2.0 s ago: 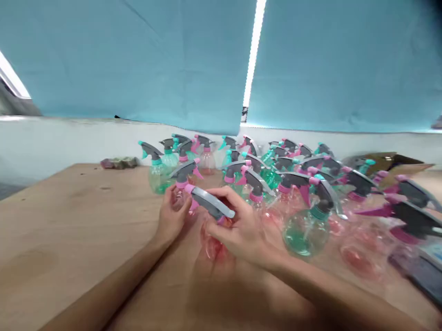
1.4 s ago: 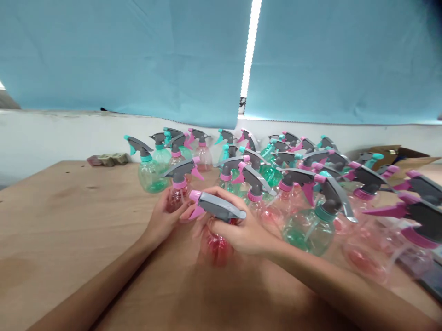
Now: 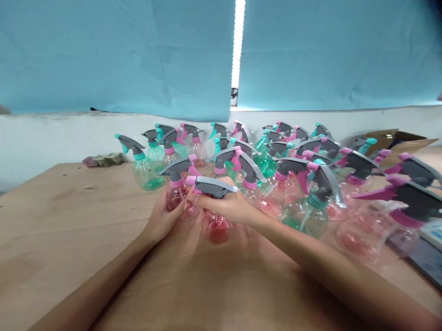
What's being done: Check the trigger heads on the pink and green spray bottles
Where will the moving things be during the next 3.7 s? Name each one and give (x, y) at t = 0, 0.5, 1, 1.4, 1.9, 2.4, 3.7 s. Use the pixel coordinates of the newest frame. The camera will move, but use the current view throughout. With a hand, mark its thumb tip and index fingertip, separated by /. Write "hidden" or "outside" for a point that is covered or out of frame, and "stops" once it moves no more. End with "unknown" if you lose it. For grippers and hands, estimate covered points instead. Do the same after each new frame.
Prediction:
left hand: (191, 199)/(187, 181) (194, 199)/(190, 185) (195, 200)/(190, 189) (195, 200)/(191, 188) (196, 201)/(192, 191) (193, 204)/(192, 196) (194, 202)/(193, 185)
right hand: (188, 200)/(195, 208) (191, 198)/(190, 203) (194, 200)/(191, 201) (191, 199)/(193, 204) (189, 204)/(201, 215) (186, 210)/(195, 213) (190, 204)/(191, 208)

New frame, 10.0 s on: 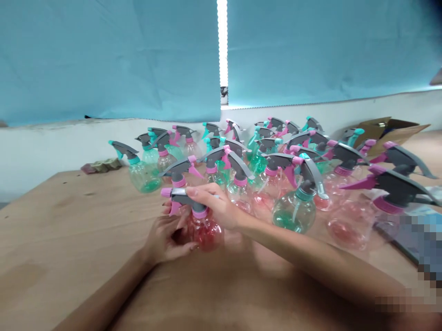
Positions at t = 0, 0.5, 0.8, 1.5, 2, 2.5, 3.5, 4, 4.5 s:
pink spray bottle with grey and pink trigger head: (203, 222) (186, 232) (196, 226) (195, 225) (192, 222) (192, 218) hidden hidden (182, 180)
pink spray bottle with grey and pink trigger head: (190, 146) (190, 146) (190, 146) (186, 148) (188, 147) (192, 145) (192, 221) (201, 230) (206, 228)
left hand: (195, 244)/(191, 232) (199, 246)/(196, 209) (201, 245)/(193, 209) (202, 244)/(196, 203) (200, 243)/(195, 202) (200, 236)/(193, 197) unknown
right hand: (184, 191)/(175, 216) (167, 196)/(169, 210) (175, 146)/(173, 153) (175, 147)/(183, 150) (174, 140)/(177, 133) (178, 134)/(180, 127) unknown

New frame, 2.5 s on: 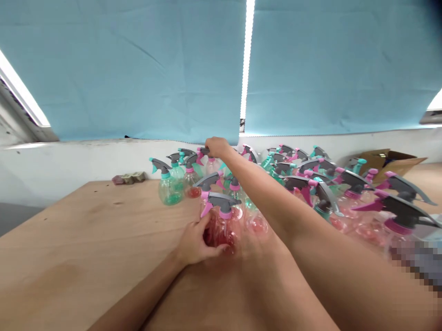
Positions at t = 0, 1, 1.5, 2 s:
pink spray bottle with grey and pink trigger head: (224, 225) hidden hidden (216, 191)
pink spray bottle with grey and pink trigger head: (212, 163) (241, 220) (233, 237) (234, 236)
right hand: (205, 153)/(206, 148) (223, 175)/(212, 188) (216, 227)/(213, 222) (218, 219)/(219, 221)

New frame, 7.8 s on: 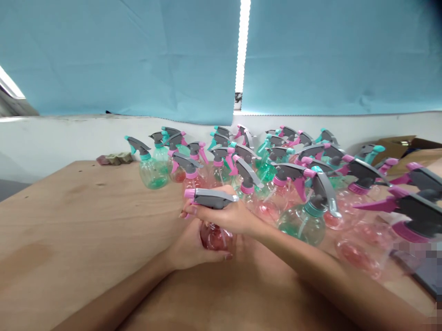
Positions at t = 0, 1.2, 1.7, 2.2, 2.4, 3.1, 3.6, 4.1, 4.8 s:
right hand: (188, 214)/(184, 216) (187, 213)/(207, 221) (192, 217)/(213, 219) (183, 216)/(183, 215) (184, 215)/(183, 216) (184, 218)/(183, 219) (184, 220)/(194, 222) (187, 216)/(186, 219) (188, 213)/(183, 215)

